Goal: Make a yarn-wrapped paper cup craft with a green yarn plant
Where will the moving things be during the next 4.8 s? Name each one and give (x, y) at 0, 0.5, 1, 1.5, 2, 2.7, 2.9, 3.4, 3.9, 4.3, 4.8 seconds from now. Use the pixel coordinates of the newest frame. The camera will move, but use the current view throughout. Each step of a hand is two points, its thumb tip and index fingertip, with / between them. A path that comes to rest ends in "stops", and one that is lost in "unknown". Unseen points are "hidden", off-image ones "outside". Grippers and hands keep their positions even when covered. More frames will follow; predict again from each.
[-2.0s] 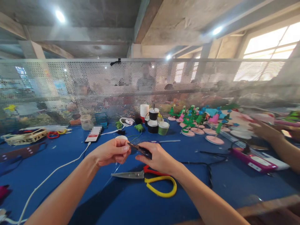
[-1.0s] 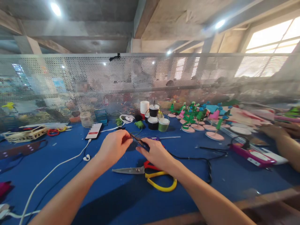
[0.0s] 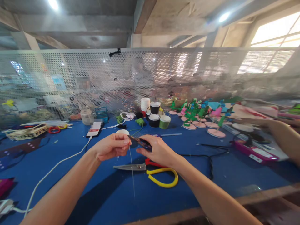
thin metal wire: (130, 150) (131, 149) (130, 136) (133, 147) (123, 146) (125, 147) (126, 148) (131, 148) (130, 137) (133, 148) (134, 147)
left hand: (131, 142)/(129, 145) (132, 143)/(127, 146) (125, 139)/(132, 137) (135, 140)/(130, 143) (128, 139)/(129, 143) (130, 138)/(129, 139) (133, 139)/(130, 141) (132, 138)/(133, 141) (130, 138)/(127, 140) (131, 139)/(130, 142) (136, 141)/(130, 144)

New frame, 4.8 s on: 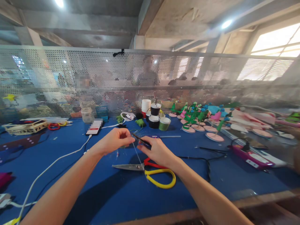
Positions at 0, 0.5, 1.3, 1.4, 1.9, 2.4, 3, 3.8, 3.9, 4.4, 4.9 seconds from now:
thin metal wire: (134, 146) (132, 147) (131, 137) (131, 134) (131, 137) (131, 147) (133, 149) (131, 134) (131, 136) (131, 132) (131, 142)
left hand: (136, 140)/(130, 144) (133, 138)/(133, 143) (134, 142)/(129, 144) (129, 139)/(126, 142) (133, 142)/(129, 144) (132, 139)/(127, 142) (134, 141)/(129, 144) (128, 140)/(125, 143) (131, 139)/(129, 143) (128, 140)/(126, 143) (132, 140)/(128, 142)

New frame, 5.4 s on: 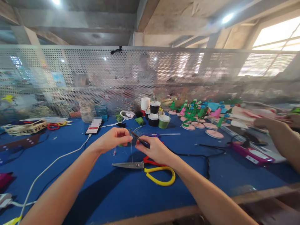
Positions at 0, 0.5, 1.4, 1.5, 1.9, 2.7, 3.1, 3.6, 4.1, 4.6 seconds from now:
thin metal wire: (132, 144) (129, 141) (131, 132) (132, 131) (132, 132) (133, 133) (132, 133) (132, 139) (133, 131) (135, 130)

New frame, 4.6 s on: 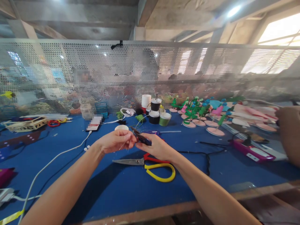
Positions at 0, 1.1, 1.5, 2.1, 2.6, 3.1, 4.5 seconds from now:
left hand: (133, 135)/(132, 141) (133, 134)/(133, 139) (130, 137)/(128, 139) (135, 138)/(130, 140) (132, 135)/(129, 139) (129, 130)/(131, 136) (134, 134)/(129, 139)

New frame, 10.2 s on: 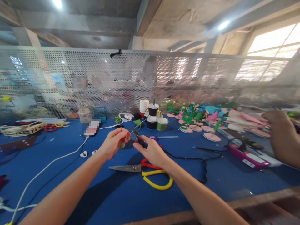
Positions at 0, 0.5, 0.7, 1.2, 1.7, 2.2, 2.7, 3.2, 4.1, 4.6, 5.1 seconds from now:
small black-handled pliers: (140, 140) (140, 141) (138, 141) (138, 140) (132, 149) (142, 138) (140, 145) (140, 146) stops
thin metal wire: (135, 129) (134, 128) (134, 129) (132, 130) (113, 114) (129, 134) (129, 136) (128, 137) stops
left hand: (129, 132)/(129, 137) (131, 133)/(128, 139) (130, 133)/(127, 139) (131, 137)/(129, 135) (105, 115)/(102, 116) (123, 128)/(121, 125) (129, 137)/(125, 135) (129, 140)/(124, 138) (127, 140)/(127, 149) (126, 140)/(128, 147) (126, 141)/(128, 146)
right hand: (134, 144)/(135, 144) (133, 145)/(134, 145) (133, 144)/(133, 145) (130, 146)/(133, 149) (128, 153)/(128, 154) (136, 141)/(137, 138) (134, 152)/(135, 146) (134, 152)/(135, 148) (133, 154)/(134, 150) (134, 156)/(134, 146) (134, 156)/(134, 150)

